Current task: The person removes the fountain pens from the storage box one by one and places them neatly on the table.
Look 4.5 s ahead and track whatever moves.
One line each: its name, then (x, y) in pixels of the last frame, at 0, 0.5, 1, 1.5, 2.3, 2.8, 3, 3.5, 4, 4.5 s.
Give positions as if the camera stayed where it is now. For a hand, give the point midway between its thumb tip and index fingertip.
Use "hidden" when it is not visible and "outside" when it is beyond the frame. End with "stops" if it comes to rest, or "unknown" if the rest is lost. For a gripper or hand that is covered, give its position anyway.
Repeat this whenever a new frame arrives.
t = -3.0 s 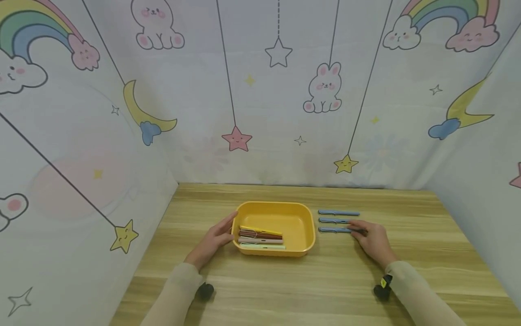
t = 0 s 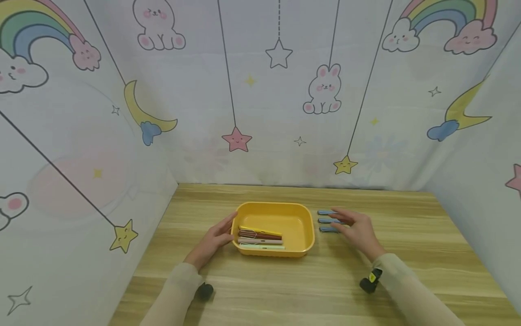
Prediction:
right hand: (325, 215) (313, 211) (298, 209) (282, 209) (269, 216) (265, 222) (264, 223) (265, 225) (266, 226) (268, 222)

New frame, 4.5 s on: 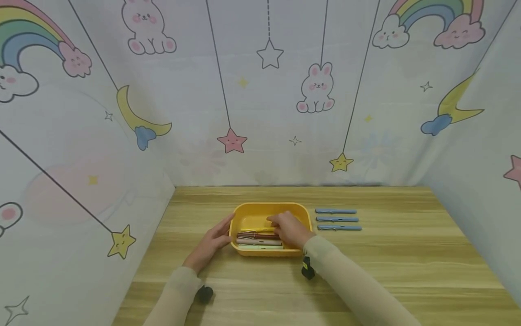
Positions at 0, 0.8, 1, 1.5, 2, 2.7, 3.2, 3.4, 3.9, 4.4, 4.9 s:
yellow fountain pen: (260, 229) (264, 222) (265, 221) (275, 216) (299, 209) (319, 215) (332, 221) (336, 223) (340, 234) stops
right hand: (266, 223) (268, 216) (270, 216) (283, 214) (307, 207) (327, 212) (338, 219) (342, 223) (346, 231) (345, 234) (345, 236)

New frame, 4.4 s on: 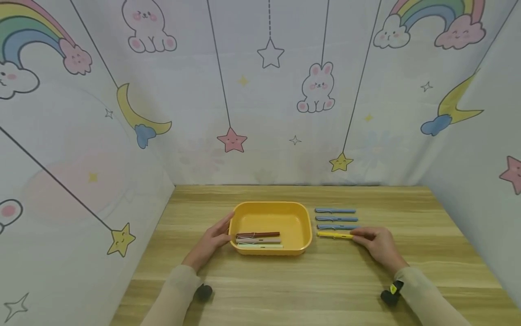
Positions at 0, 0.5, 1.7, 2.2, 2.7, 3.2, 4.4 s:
right hand: (344, 234) (344, 235) (345, 234) (345, 233) (343, 225) (333, 220) (283, 210)

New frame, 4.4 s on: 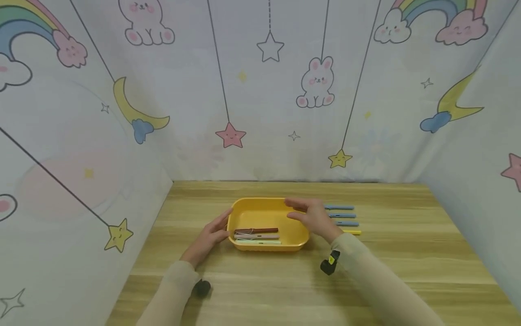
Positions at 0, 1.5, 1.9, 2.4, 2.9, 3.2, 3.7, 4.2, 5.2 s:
dark red fountain pen: (256, 231) (256, 231) (257, 230) (258, 230) (258, 229) (259, 227) (260, 223) (267, 216) (285, 213)
right hand: (281, 207) (258, 224) (259, 227) (260, 225) (259, 224) (261, 223) (261, 218) (270, 211) (290, 208)

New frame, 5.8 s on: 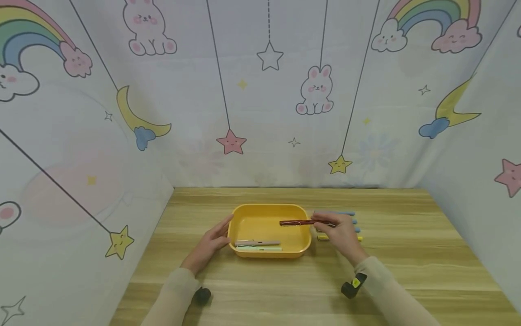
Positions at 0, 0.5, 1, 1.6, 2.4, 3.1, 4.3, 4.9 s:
dark red fountain pen: (303, 222) (317, 227) (335, 231) (342, 243) (343, 245) (341, 246) (341, 246) (346, 248)
right hand: (306, 218) (321, 224) (339, 230) (344, 239) (345, 246) (343, 246) (342, 246) (341, 235)

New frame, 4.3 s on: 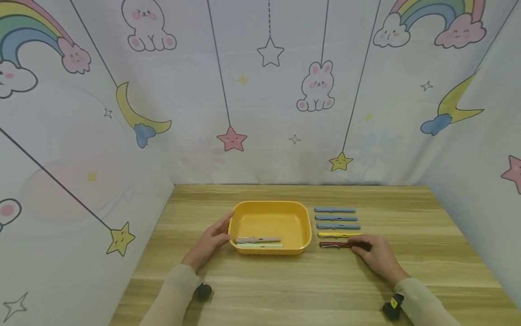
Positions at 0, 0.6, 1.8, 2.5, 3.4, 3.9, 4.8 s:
right hand: (343, 243) (341, 233) (301, 211) (284, 213) (263, 220) (260, 229) (261, 234)

